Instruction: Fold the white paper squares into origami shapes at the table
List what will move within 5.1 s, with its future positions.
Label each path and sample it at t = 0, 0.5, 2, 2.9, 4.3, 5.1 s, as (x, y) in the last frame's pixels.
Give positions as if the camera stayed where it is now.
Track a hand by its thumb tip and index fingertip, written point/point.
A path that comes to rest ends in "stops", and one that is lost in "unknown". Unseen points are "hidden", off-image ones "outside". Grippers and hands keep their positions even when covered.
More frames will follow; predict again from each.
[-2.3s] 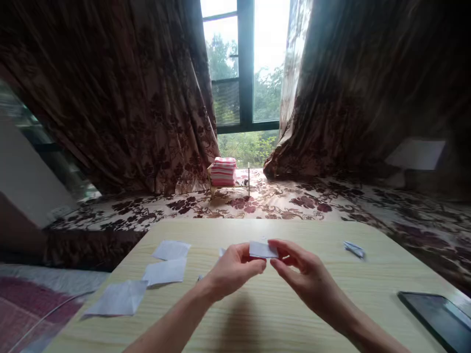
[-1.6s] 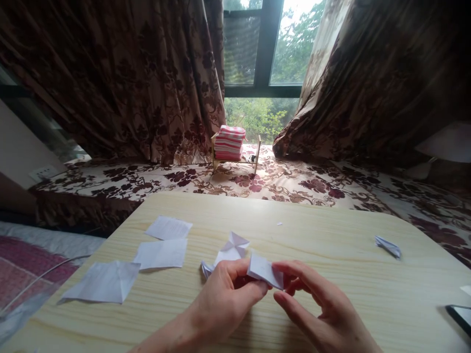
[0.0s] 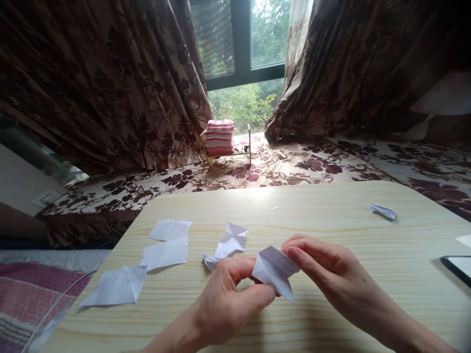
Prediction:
small folded white paper: (275, 272) (274, 279) (274, 278) (279, 251) (280, 259) (272, 275)
left hand: (276, 294)/(288, 305) (275, 293)/(291, 301) (267, 285)/(278, 299) (264, 260)/(266, 267) (279, 288)/(283, 265) (273, 267)/(281, 262)
right hand: (284, 250)/(283, 272) (285, 260)/(293, 288) (276, 284)/(277, 297) (277, 261)/(283, 280) (292, 240)/(283, 237) (288, 246)/(285, 253)

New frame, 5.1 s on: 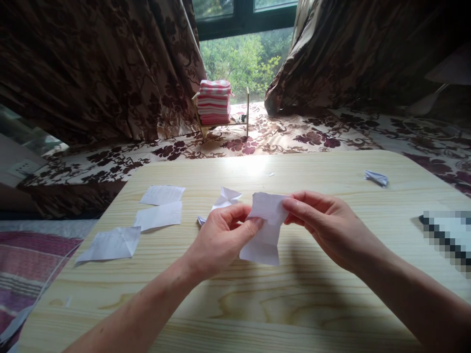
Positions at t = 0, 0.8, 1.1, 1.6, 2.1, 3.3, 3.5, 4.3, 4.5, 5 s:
small folded white paper: (264, 228) (274, 250) (273, 255) (273, 270) (271, 276) (272, 276) (272, 277) (274, 273) (273, 278) (276, 272)
left hand: (266, 220)/(274, 218) (268, 248)/(272, 257) (270, 240)/(270, 258) (253, 248)/(258, 258) (260, 278)/(270, 261) (260, 279)/(270, 260) (261, 280)/(270, 263) (264, 276)/(269, 255) (265, 277)/(270, 252) (267, 274)/(268, 255)
right hand: (283, 201)/(279, 209) (274, 229)/(273, 224) (274, 228)/(274, 230) (281, 241)/(275, 247) (279, 250)/(269, 253) (290, 271)/(280, 273) (288, 274)/(277, 274) (293, 276)/(283, 275) (287, 268)/(274, 259) (323, 261)/(302, 251)

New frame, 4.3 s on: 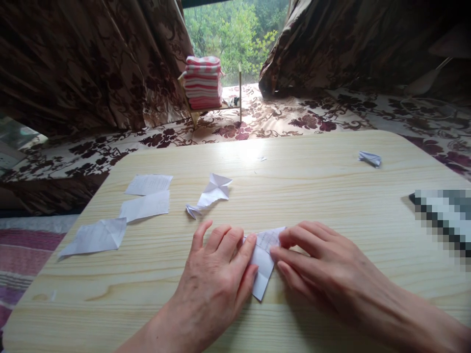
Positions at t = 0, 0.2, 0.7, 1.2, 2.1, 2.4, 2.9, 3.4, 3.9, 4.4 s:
small folded white paper: (263, 258) (262, 262) (266, 257) (268, 265) (265, 260) (265, 254) (264, 250) stops
left hand: (253, 261)/(259, 240) (255, 262)/(260, 237) (256, 259)/(258, 240) (248, 262)/(259, 248) (235, 273)/(262, 258) (238, 273)/(261, 258) (241, 272)/(261, 261) (240, 273)/(261, 265) (245, 278)/(262, 263) (247, 283)/(265, 263)
right hand: (282, 259)/(272, 259) (277, 252)/(264, 244) (313, 243)/(293, 234) (294, 258)/(275, 248) (288, 290)/(269, 289) unknown

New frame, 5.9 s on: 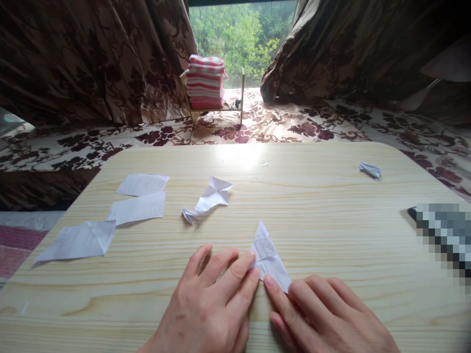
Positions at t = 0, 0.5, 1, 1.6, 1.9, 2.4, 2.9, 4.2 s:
small folded white paper: (267, 259) (270, 267) (263, 279) (259, 275) (260, 279) (265, 254) (274, 251) (266, 259)
left hand: (249, 294)/(262, 276) (249, 295)/(263, 277) (246, 287)/(265, 271) (245, 270)/(242, 264) (247, 274)/(248, 266) (263, 234)/(263, 224) (267, 229)/(267, 249) (255, 228)/(256, 257)

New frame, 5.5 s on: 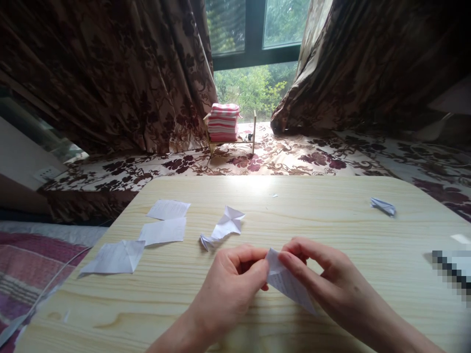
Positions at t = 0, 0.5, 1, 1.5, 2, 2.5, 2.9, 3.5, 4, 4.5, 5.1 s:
small folded white paper: (286, 279) (282, 274) (271, 256) (273, 261) (269, 261) (269, 256) (274, 263) (287, 271) (286, 263) (281, 256) (280, 276)
left hand: (273, 262)/(289, 270) (272, 258)/(272, 271) (272, 254)/(263, 281) (270, 257)/(265, 282) (276, 262)/(277, 284) (274, 265)/(282, 286) (278, 267)/(285, 289) (284, 272)/(267, 301) (285, 266)/(277, 288) (276, 259)/(278, 278) (277, 267)/(273, 292)
right hand: (281, 252)/(283, 274) (285, 251)/(285, 273) (304, 241)/(290, 231) (294, 273)/(277, 271) (286, 270)/(282, 271) (285, 264)/(273, 252) (281, 259)/(290, 275) (292, 263)/(305, 295) (285, 276)/(279, 290) (280, 273)/(272, 288) (283, 269)/(297, 294)

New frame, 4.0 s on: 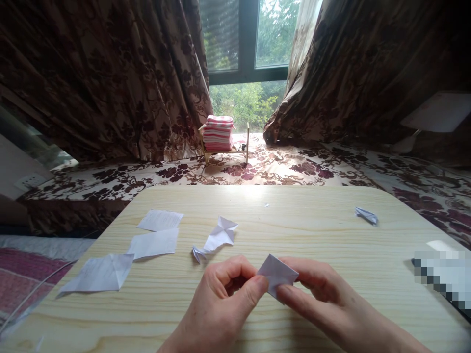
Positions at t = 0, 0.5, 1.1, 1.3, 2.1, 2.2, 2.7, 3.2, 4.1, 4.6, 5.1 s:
small folded white paper: (277, 275) (272, 267) (271, 287) (271, 288) (267, 310) (266, 310) (266, 308) (265, 286) (264, 262) (261, 279) (276, 320)
left hand: (276, 278)/(269, 300) (267, 271)/(269, 290) (268, 278)/(265, 305) (264, 274)/(265, 305) (259, 279)/(251, 302) (261, 277)/(252, 300) (264, 277)/(251, 297) (256, 262)/(257, 274) (263, 265)/(253, 278) (259, 271)/(249, 294) (266, 308)/(248, 322)
right hand: (276, 287)/(271, 302) (271, 285)/(265, 300) (274, 280)/(288, 306) (275, 276)/(291, 304) (267, 293)/(285, 320) (266, 292)/(285, 318) (268, 289)/(283, 316) (273, 274)/(286, 297) (274, 255)/(276, 276) unknown

